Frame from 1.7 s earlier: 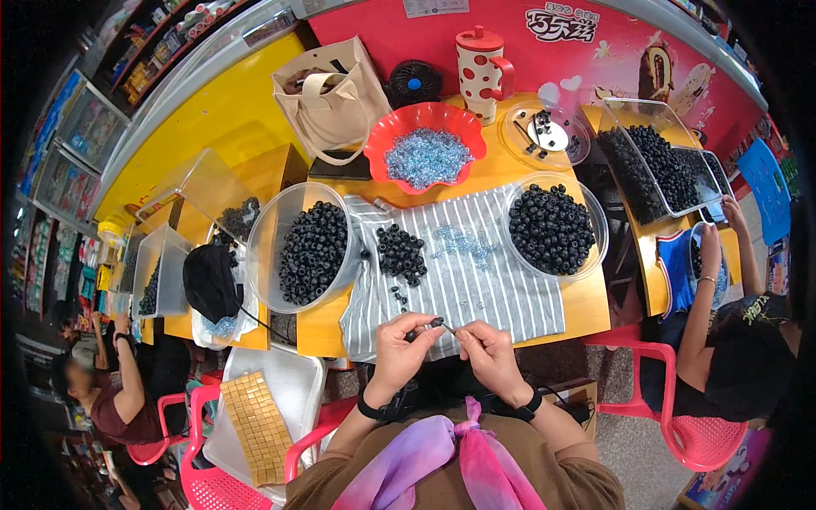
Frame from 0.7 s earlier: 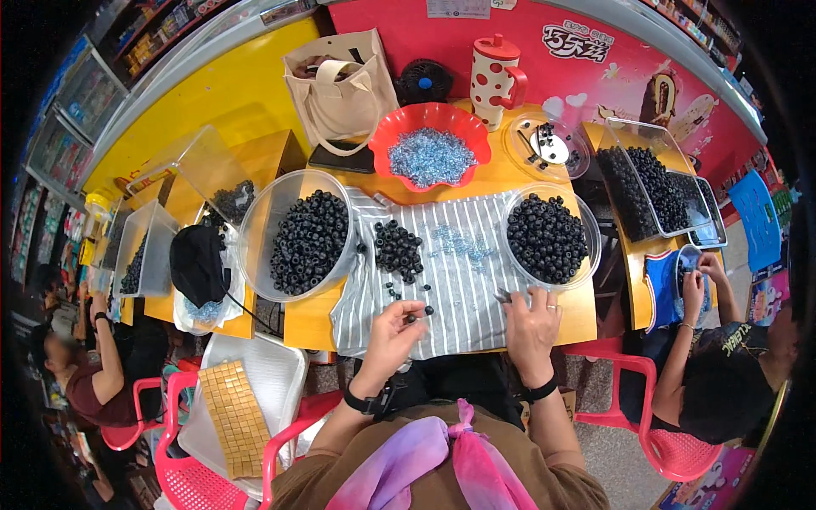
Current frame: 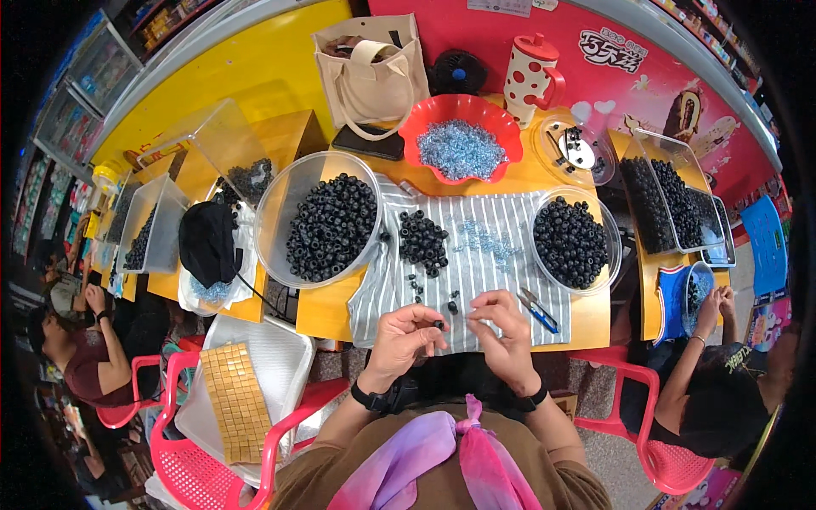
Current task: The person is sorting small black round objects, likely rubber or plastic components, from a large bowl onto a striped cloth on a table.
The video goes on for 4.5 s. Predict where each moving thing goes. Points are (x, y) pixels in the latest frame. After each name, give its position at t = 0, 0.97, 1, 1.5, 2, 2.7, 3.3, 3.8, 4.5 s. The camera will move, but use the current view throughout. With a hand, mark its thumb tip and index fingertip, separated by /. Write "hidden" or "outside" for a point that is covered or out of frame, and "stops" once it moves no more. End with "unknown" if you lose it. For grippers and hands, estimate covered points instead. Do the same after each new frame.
black round plastic part: (437, 325) (454, 345) (454, 345) (448, 331) (438, 324) (437, 319) (448, 324) (448, 327) (449, 334)
left hand: (437, 330)/(439, 318) (454, 351)/(454, 341) (454, 352)/(454, 342) (445, 335)/(456, 318) (431, 326)/(440, 315) (428, 321)/(435, 311) (439, 326)/(447, 314) (441, 328)/(447, 316) (443, 334)/(450, 323)
right hand: (475, 324)/(475, 319) (463, 349)/(465, 344) (463, 349)/(466, 345) (504, 326)/(504, 322) (500, 313)/(501, 307) (462, 295)/(463, 292) (457, 333)/(454, 325) (457, 334)/(457, 330) (454, 341)/(458, 333)

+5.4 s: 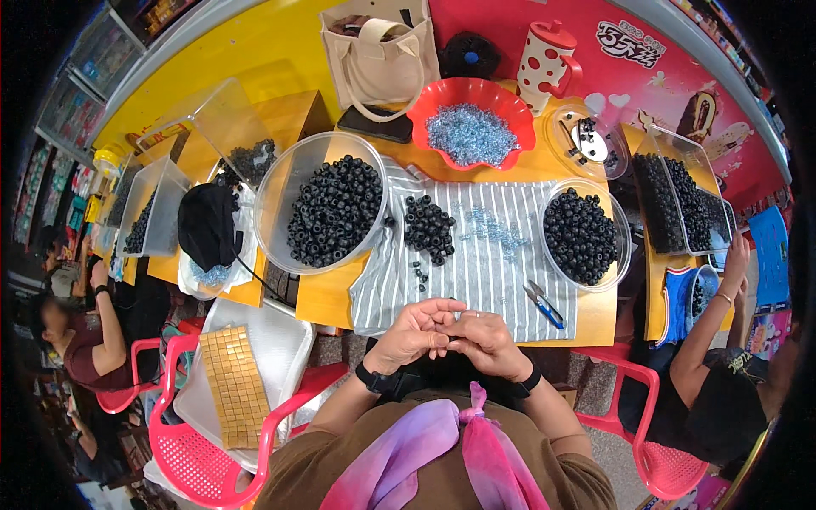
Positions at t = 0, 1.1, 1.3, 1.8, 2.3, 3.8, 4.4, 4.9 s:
black round plastic part: hidden (447, 304) (444, 305) (426, 368) (442, 353) (436, 314) (436, 314) (388, 323)
left hand: (449, 339)/(464, 305) (449, 306)/(445, 289) (444, 303)/(444, 291) (426, 354)/(441, 339) (436, 334)/(454, 329) (431, 314)/(445, 306) (428, 310)/(440, 302) (380, 319)/(391, 306)
right hand: (450, 345)/(447, 335) (550, 278)/(554, 267) (504, 300)/(508, 293) (511, 290)/(512, 291) (459, 352)/(458, 347) (474, 248)/(475, 237) (490, 302)/(495, 297) (437, 277)/(433, 275)

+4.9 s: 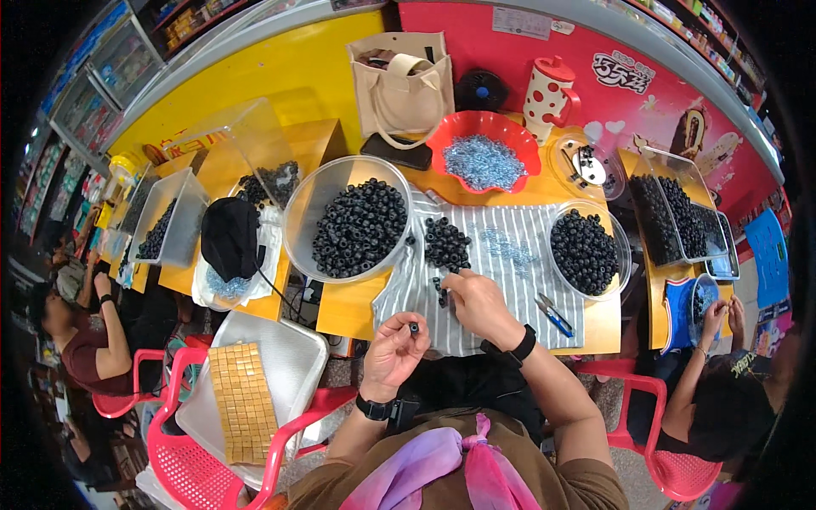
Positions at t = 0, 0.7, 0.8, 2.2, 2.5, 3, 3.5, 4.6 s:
black round plastic part: (413, 328) (452, 327) (463, 328) (483, 338) (484, 339) (486, 337) (493, 333) (490, 359)
left hand: (402, 328)/(413, 317) (442, 326)/(453, 319) (453, 326)/(465, 319) (475, 337)/(481, 328) (476, 336)/(482, 329) (481, 336)/(486, 330) (480, 337)/(489, 333) (487, 358)/(496, 324)
right hand: (455, 292)/(451, 290) (472, 335)/(475, 332) (481, 338)/(485, 336) (483, 346)/(493, 341) (482, 348)/(494, 343) (487, 345)/(502, 345) (495, 344)/(505, 334) (487, 370)/(486, 349)

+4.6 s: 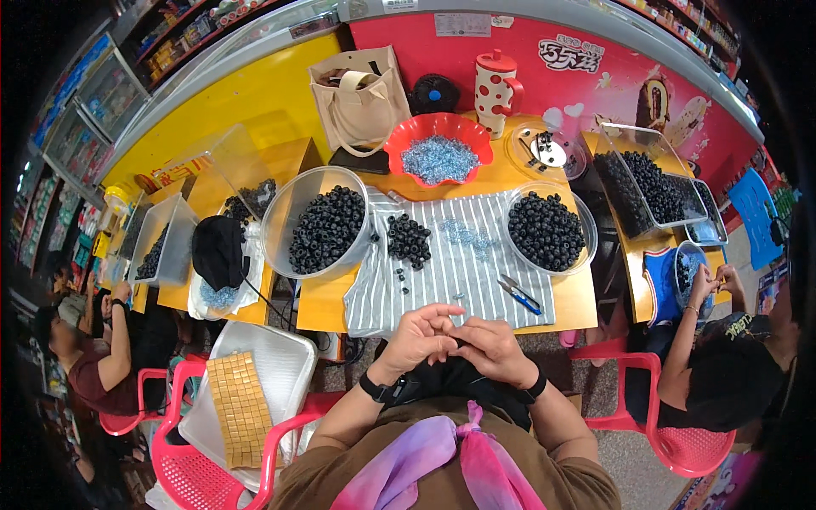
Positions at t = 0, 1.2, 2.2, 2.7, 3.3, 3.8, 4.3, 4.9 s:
black round plastic part: hidden (435, 295) (475, 300) (470, 317) hidden hidden hidden hidden
left hand: (454, 341)/(462, 308) (433, 304)/(437, 289) (427, 308)/(427, 300) (441, 316)/(442, 303) (455, 309)/(459, 300) (461, 314)/(464, 310) stops
right hand: (456, 352)/(450, 331) (469, 317)/(467, 306) (476, 303)/(477, 298) (468, 324)/(471, 315) (471, 306)/(470, 300) (474, 311)/(473, 306) stops

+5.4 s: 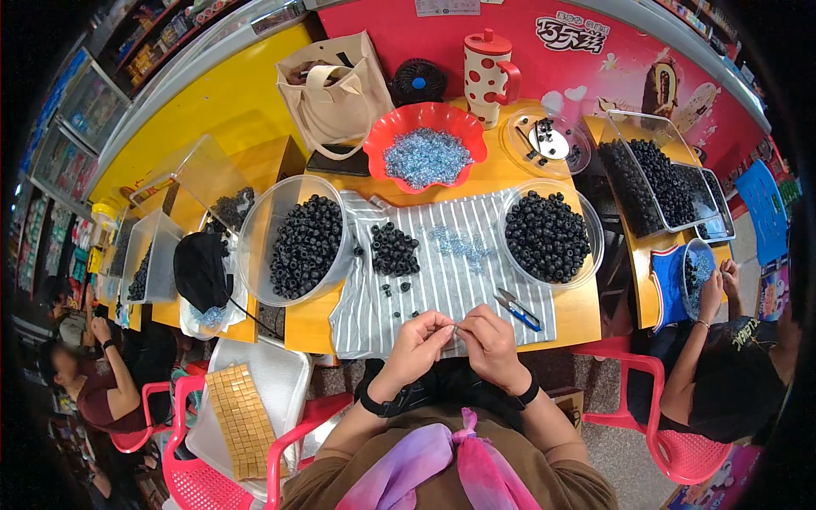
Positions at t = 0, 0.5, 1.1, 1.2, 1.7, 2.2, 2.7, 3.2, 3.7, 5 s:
left hand: (451, 327)/(454, 330) (448, 317)/(450, 332) (445, 316)/(448, 332) (446, 316)/(448, 332) (447, 318)/(451, 333) (451, 319)/(453, 327) (445, 312)/(447, 317) (422, 334)/(428, 319) (411, 330)/(425, 331) (419, 341)/(427, 331)
right hand: (463, 330)/(464, 329) (460, 331)/(462, 329) (457, 329)/(459, 320) (457, 328)/(458, 321) (464, 329)/(461, 324) (465, 324)/(465, 320) (468, 322)/(468, 321) (470, 328)/(469, 324) (473, 325)/(477, 320) (451, 349)/(452, 345)

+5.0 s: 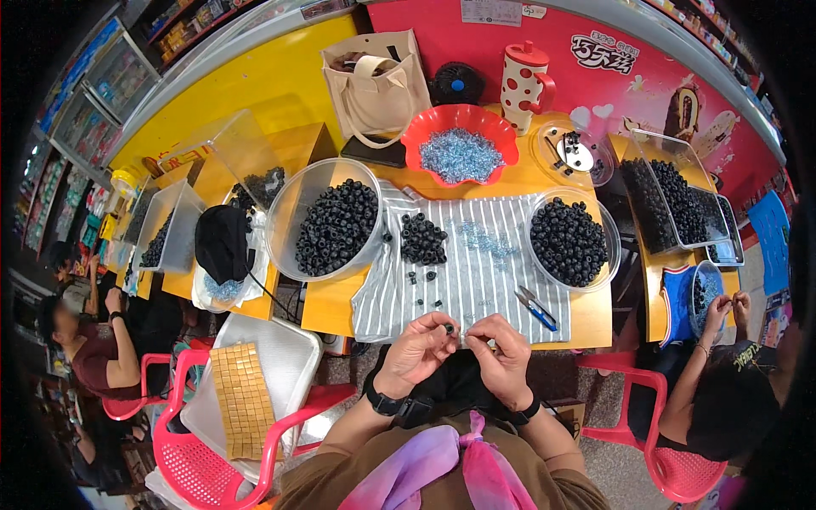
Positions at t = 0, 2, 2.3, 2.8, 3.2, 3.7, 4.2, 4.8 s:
black round plastic part: (449, 329) (435, 318) (453, 325) (456, 327) (455, 329) (455, 338) (457, 351) (457, 356)
left hand: (440, 329)/(449, 321) (423, 316)/(433, 311) (442, 324)/(452, 315) (444, 326)/(454, 317) (447, 327)/(456, 319) (450, 333)/(457, 308) (456, 347)/(468, 318) (453, 352)/(462, 321)
right hand: (471, 339)/(473, 335) (455, 328)/(459, 321) (463, 337)/(463, 328) (466, 333)/(467, 324) (460, 337)/(461, 332) (456, 345)/(456, 331) (457, 358)/(456, 348) (459, 367)/(451, 348)

